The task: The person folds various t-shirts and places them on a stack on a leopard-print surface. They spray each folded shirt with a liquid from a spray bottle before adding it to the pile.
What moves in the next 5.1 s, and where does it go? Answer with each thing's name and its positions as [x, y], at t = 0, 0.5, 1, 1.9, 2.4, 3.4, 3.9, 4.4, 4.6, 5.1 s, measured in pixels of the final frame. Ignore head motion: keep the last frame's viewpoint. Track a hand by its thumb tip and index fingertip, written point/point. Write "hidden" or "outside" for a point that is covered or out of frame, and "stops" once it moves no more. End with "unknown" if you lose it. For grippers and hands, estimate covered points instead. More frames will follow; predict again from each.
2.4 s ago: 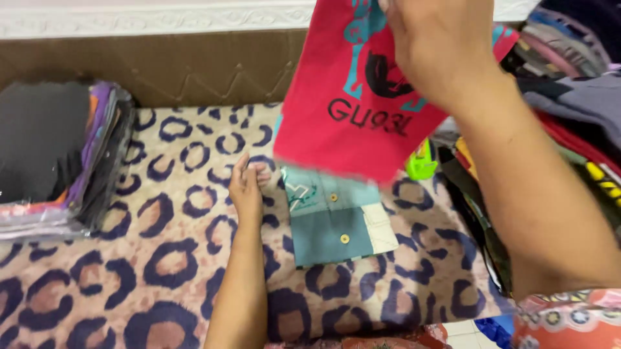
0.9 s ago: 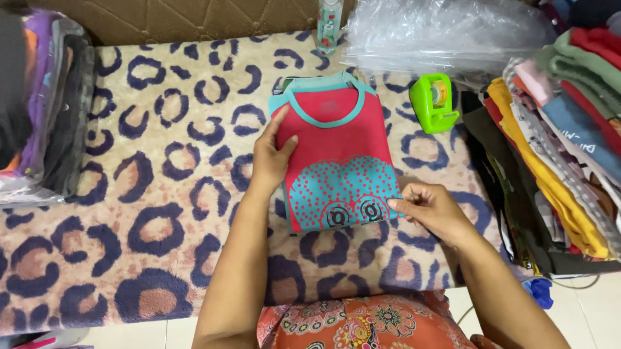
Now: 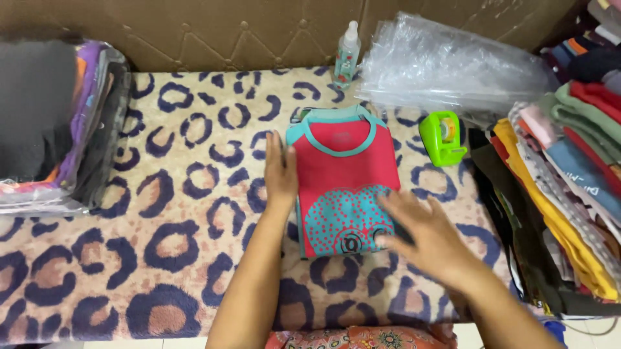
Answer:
small spray bottle: [346, 58] [347, 68] [395, 99] [425, 222] [359, 69] stops
left hand: [292, 152]/[276, 135] [261, 147]/[251, 134] [262, 149]/[251, 136] [259, 150]/[249, 137] [260, 149]/[252, 137] [258, 152]/[249, 142] [264, 155]/[257, 142] [425, 161]/[432, 161] outside outside
right hand: [379, 241]/[381, 193] [333, 68]/[364, 19] [407, 69]/[435, 23] [399, 219]/[407, 177] [354, 67]/[376, 19] unknown

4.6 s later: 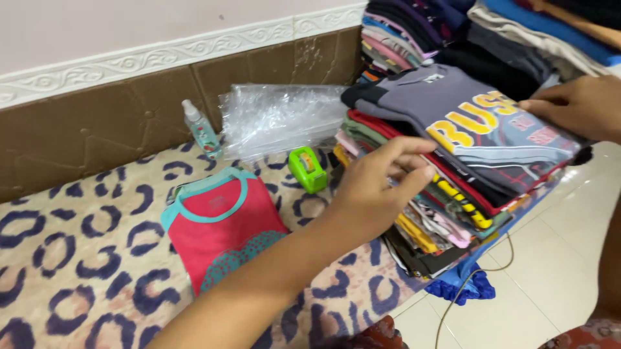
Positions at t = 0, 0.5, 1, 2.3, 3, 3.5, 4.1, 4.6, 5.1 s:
gray BUSER t-shirt: [471, 118] [481, 116] [494, 113] [297, 111] [233, 228] [240, 229] [248, 237] stops
left hand: [423, 175]/[430, 153] [476, 162]/[470, 153] [527, 173]/[497, 155] [146, 94]/[154, 80] [198, 287]/[195, 266] [208, 286]/[198, 259] [210, 300]/[196, 276] [211, 259]/[175, 254] [140, 224]/[126, 211]
right hand: [530, 108]/[540, 110] [550, 114]/[581, 129] [560, 117]/[582, 126] [404, 63]/[373, 60] [291, 235]/[288, 222] [290, 247]/[287, 221] [281, 232]/[282, 206] [256, 226]/[265, 190] [187, 128]/[203, 81]

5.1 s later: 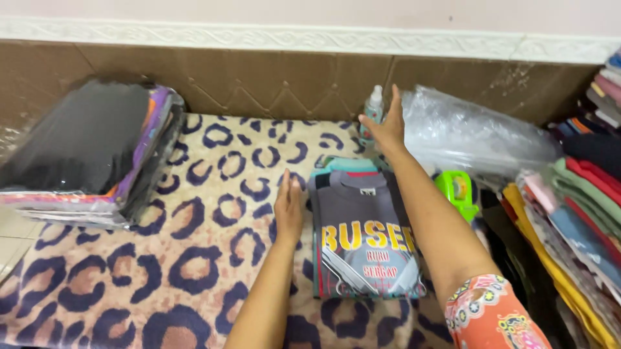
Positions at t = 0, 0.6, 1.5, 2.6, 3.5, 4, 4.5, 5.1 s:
small spray bottle: [371, 117] [442, 204] [399, 136] [373, 123] stops
black Spider-Man t-shirt: outside outside outside outside outside outside [464, 161] [370, 222]
left hand: [297, 185]/[288, 170] [295, 186]/[287, 172] [290, 187]/[284, 174] [461, 215]/[468, 209] outside/[613, 171] outside [394, 130]/[405, 85] [327, 208]/[320, 175]
right hand: [359, 119]/[394, 83] [442, 177]/[457, 131] [389, 130]/[424, 88] outside unknown

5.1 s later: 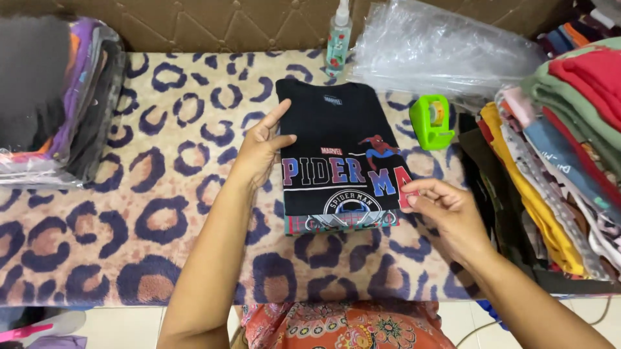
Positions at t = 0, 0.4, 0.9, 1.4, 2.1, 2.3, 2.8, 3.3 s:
small spray bottle: [338, 41] [338, 41] [338, 41] [338, 41] [416, 77] [425, 179] [409, 161] [345, 42]
left hand: [295, 139]/[286, 104] [301, 156]/[288, 120] [352, 163]/[320, 117] [266, 114]/[255, 101] [259, 117]/[250, 104] [256, 117]/[248, 101] [253, 117]/[245, 101] [247, 110]/[241, 96]
right hand: [410, 202]/[406, 187] [410, 208]/[403, 194] [374, 176]/[375, 141] [349, 52]/[379, 8] [408, 76]/outside [396, 167]/[402, 116] [383, 148]/[395, 102] [333, 41]/outside

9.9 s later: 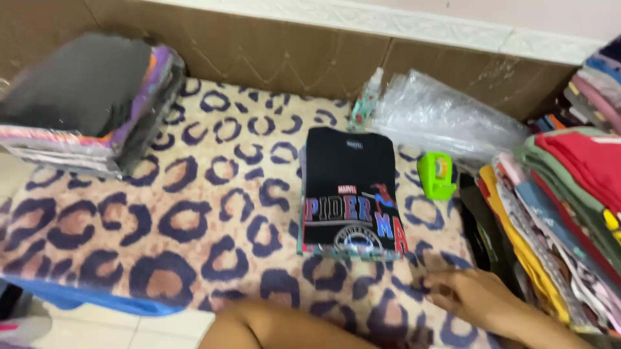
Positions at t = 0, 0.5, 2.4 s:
right hand: [437, 303]/[431, 291] [432, 273]/[421, 251] unknown

